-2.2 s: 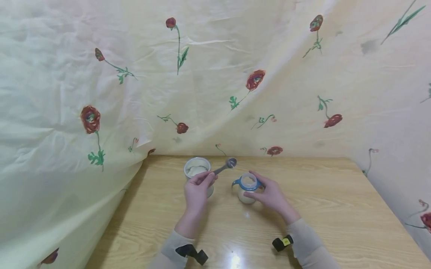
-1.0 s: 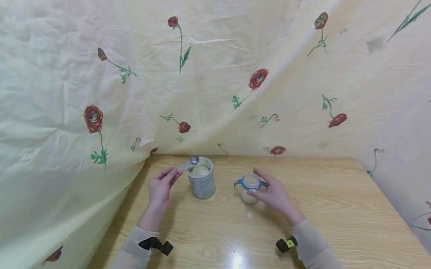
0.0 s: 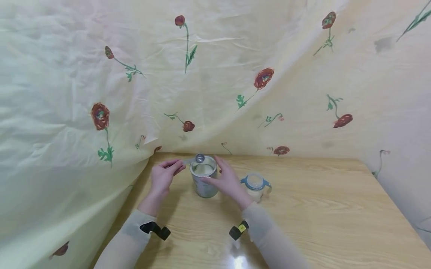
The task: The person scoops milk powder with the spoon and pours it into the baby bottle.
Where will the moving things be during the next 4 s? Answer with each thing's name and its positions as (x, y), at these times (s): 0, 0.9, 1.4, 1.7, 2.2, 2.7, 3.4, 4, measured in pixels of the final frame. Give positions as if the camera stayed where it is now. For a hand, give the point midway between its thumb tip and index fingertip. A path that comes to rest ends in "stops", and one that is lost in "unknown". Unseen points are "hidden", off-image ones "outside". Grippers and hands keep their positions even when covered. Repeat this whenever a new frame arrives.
gray measuring spoon: (193, 160) (199, 163) (198, 169) (197, 170) (198, 169) (197, 168) (195, 165) (194, 166)
left hand: (188, 161) (201, 163) (202, 168) (202, 168) (204, 166) (196, 162) (189, 163) (189, 163)

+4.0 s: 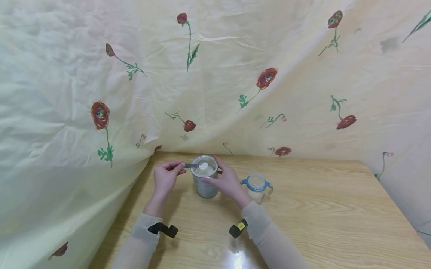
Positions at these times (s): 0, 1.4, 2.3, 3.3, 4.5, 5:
gray measuring spoon: (195, 166) (194, 165) (195, 164) (202, 163) (218, 164) (227, 164)
left hand: (190, 163) (189, 163) (189, 163) (195, 163) (211, 164) (220, 164)

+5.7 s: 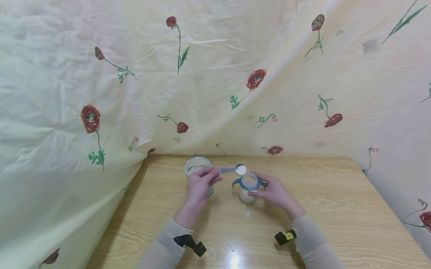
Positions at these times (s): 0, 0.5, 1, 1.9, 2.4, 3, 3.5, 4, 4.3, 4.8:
gray measuring spoon: (232, 170) (238, 173) (241, 176) (243, 181) (243, 181) (243, 180) (243, 180) (242, 179) stops
left hand: (225, 169) (231, 172) (238, 175) (244, 183) (243, 182) (242, 182) (241, 182) (239, 178) (237, 176) (234, 174)

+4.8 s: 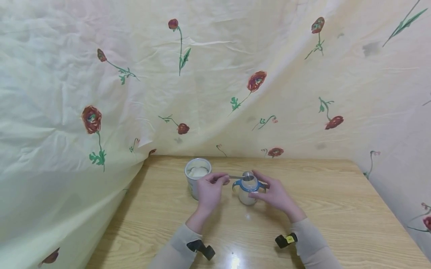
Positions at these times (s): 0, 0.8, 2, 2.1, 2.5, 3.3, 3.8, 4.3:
gray measuring spoon: (240, 177) (221, 169) (187, 170) (187, 170) (187, 170) (187, 171) (188, 172) (192, 168)
left hand: (234, 175) (213, 169) (182, 170) (181, 170) (181, 170) (182, 171) (186, 169) (193, 169)
right hand: (257, 182) (254, 175) (213, 171) (213, 170) (210, 170) stops

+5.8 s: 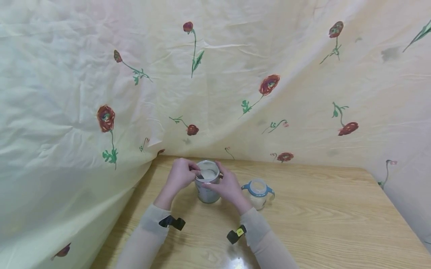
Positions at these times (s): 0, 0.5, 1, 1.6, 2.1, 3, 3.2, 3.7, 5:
gray measuring spoon: (199, 175) (199, 176) (199, 171) (196, 171) (196, 172) (194, 171) (195, 171) (197, 171) (209, 168)
left hand: (206, 172) (201, 167) (194, 167) (190, 169) (189, 169) (188, 169) (189, 169) (190, 169) (202, 167)
right hand: (216, 172) (215, 171) (215, 171) (215, 171) (215, 172) (216, 172) (218, 171) (223, 169) (264, 179)

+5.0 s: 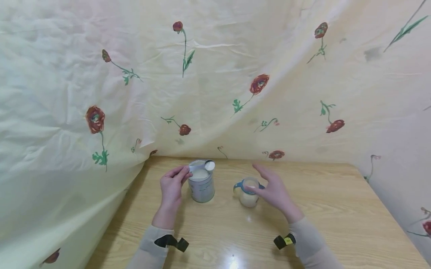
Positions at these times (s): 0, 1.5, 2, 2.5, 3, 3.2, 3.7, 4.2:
gray measuring spoon: (202, 167) (233, 172) (240, 176) (242, 178) (243, 180) (244, 183) stops
left hand: (195, 167) (226, 170) (235, 174) (238, 176) (242, 178) (244, 182) (244, 186) (244, 188)
right hand: (256, 176) (257, 187) stops

